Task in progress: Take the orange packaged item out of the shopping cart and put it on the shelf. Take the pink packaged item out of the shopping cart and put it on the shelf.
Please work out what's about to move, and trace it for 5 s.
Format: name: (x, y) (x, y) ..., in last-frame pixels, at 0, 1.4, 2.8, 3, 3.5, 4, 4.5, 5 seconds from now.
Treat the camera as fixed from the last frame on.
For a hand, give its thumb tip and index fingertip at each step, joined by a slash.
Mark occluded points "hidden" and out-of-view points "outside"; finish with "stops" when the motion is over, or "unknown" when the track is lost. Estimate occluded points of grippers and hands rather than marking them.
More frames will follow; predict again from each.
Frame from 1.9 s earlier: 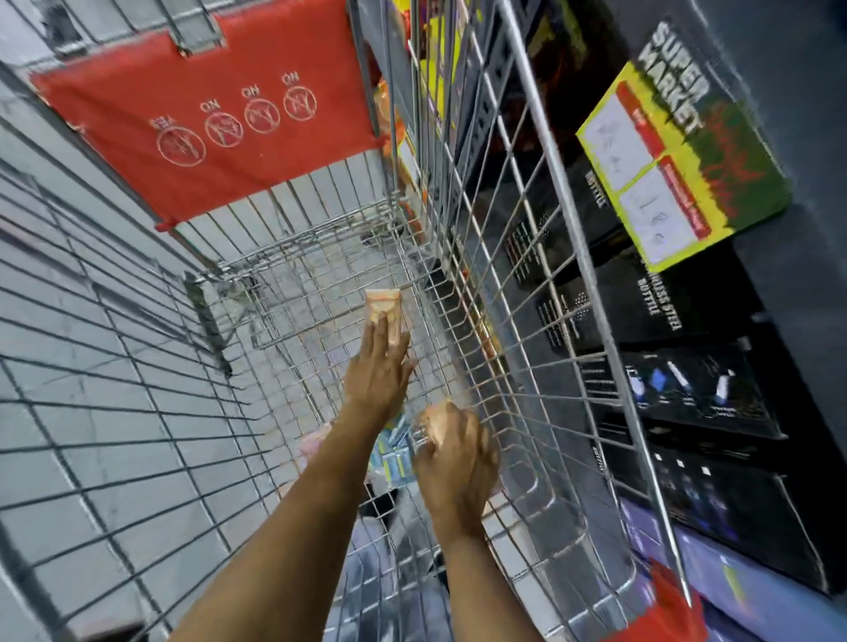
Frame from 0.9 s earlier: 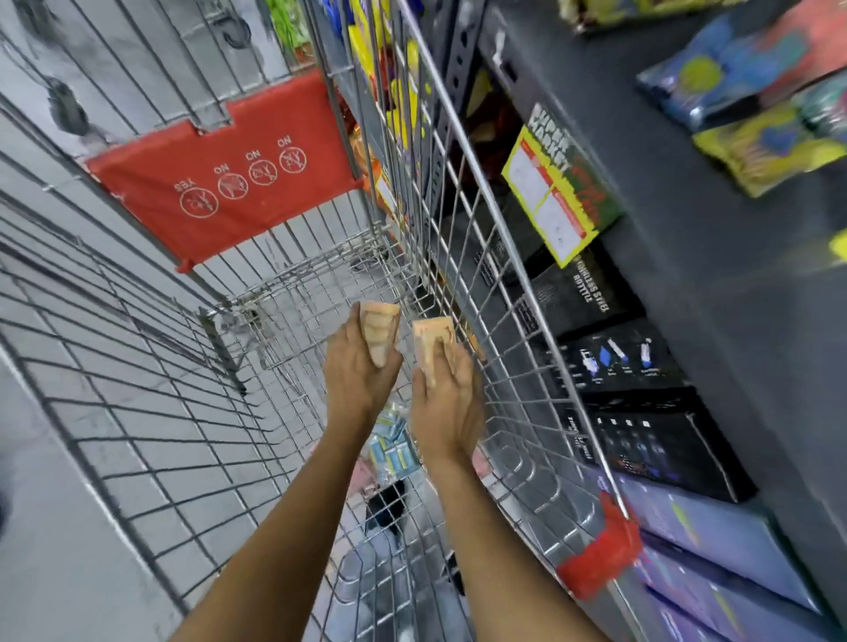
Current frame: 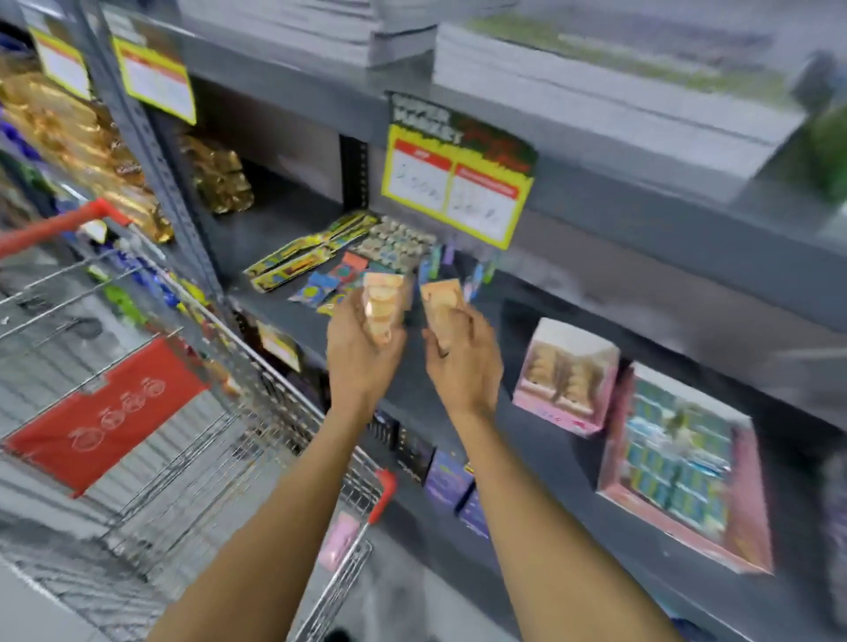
orange eraser pack: (383, 304) (552, 360) stops
orange eraser pack: (443, 308) (582, 380) stops
pink eraser pack: (218, 529) (218, 529) (218, 529) (218, 529) (218, 529) (220, 547) (222, 564) (226, 538)
pink eraser pack: (339, 541) (339, 541) (339, 541) (339, 541) (339, 541) (330, 530) (322, 519) (310, 502)
left hand: (408, 323)/(378, 296) (541, 369)/(542, 349) (503, 359)/(500, 334) (417, 350)/(411, 326) (211, 454)/(200, 438) (244, 538)/(225, 544) (251, 557)/(218, 544) (248, 528)/(206, 536)
right hand: (439, 340)/(461, 321) (578, 411)/(592, 369) (541, 395)/(565, 372) (445, 380)/(465, 352) (265, 433)/(265, 409) (309, 522)/(320, 496) (308, 544)/(317, 499) (296, 527)/(309, 486)

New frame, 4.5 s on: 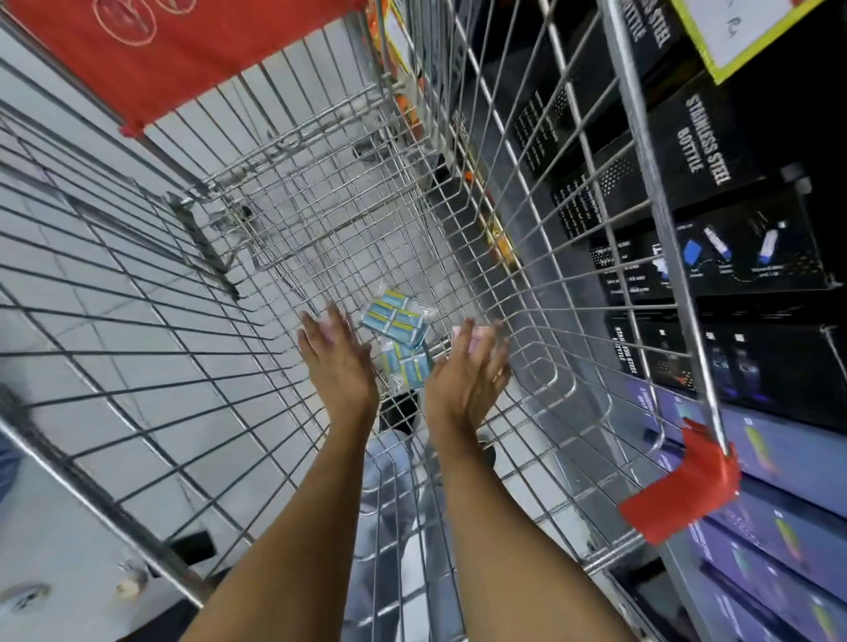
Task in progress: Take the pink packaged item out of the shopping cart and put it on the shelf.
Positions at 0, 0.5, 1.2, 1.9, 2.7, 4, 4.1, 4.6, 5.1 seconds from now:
pink eraser pack: (328, 334) (344, 320) (654, 261) hidden hidden outside stops
pink eraser pack: (468, 342) (469, 324) outside hidden hidden outside stops
left hand: (365, 341)/(327, 304) (375, 319)/(315, 300) (641, 239)/(495, 99) unknown
right hand: (440, 364)/(473, 315) (437, 345)/(475, 298) (696, 350)/(839, 256) unknown

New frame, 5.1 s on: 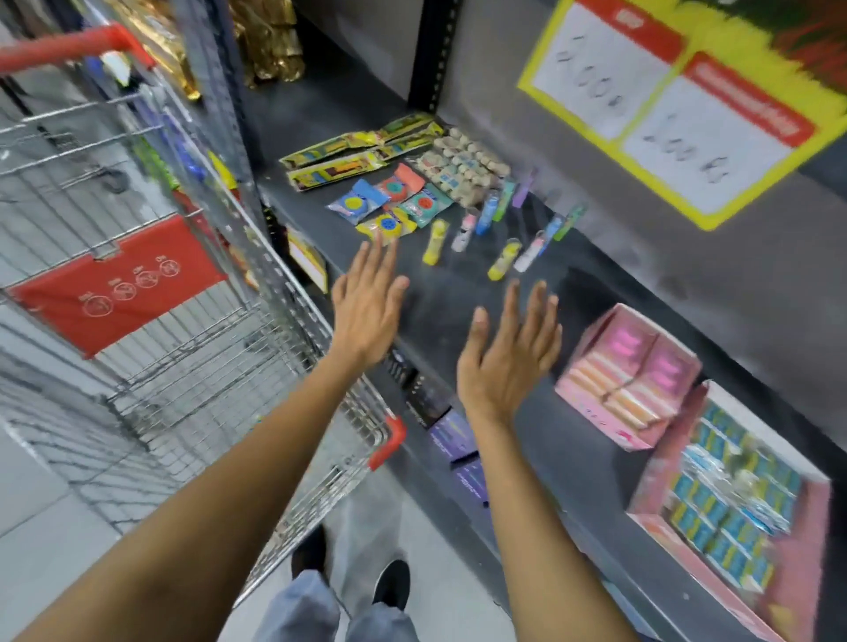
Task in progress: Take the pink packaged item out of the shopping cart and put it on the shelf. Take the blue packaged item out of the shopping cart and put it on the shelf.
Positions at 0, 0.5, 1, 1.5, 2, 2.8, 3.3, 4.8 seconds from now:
blue striped eraser packet: (267, 432) (267, 432) (274, 428) (263, 426) (265, 424) (224, 368) (385, 270) (720, 499)
blue striped eraser packet: (279, 459) (279, 459) (279, 450) (311, 439) (310, 433) (286, 367) (459, 283) (746, 540)
left hand: (389, 277)/(379, 238) (226, 368)/(211, 347) (275, 422)/(264, 403) (253, 419)/(227, 428) (273, 435)/(248, 409) (248, 376)/(201, 354) (410, 292)/(364, 248) (737, 522)/(686, 472)
right hand: (471, 306)/(501, 281) (256, 373)/(277, 352) (254, 445)/(293, 426) (307, 451)/(325, 429) (295, 449)/(313, 418) (271, 384)/(302, 350) (427, 303)/(474, 286) (749, 559)/(757, 558)

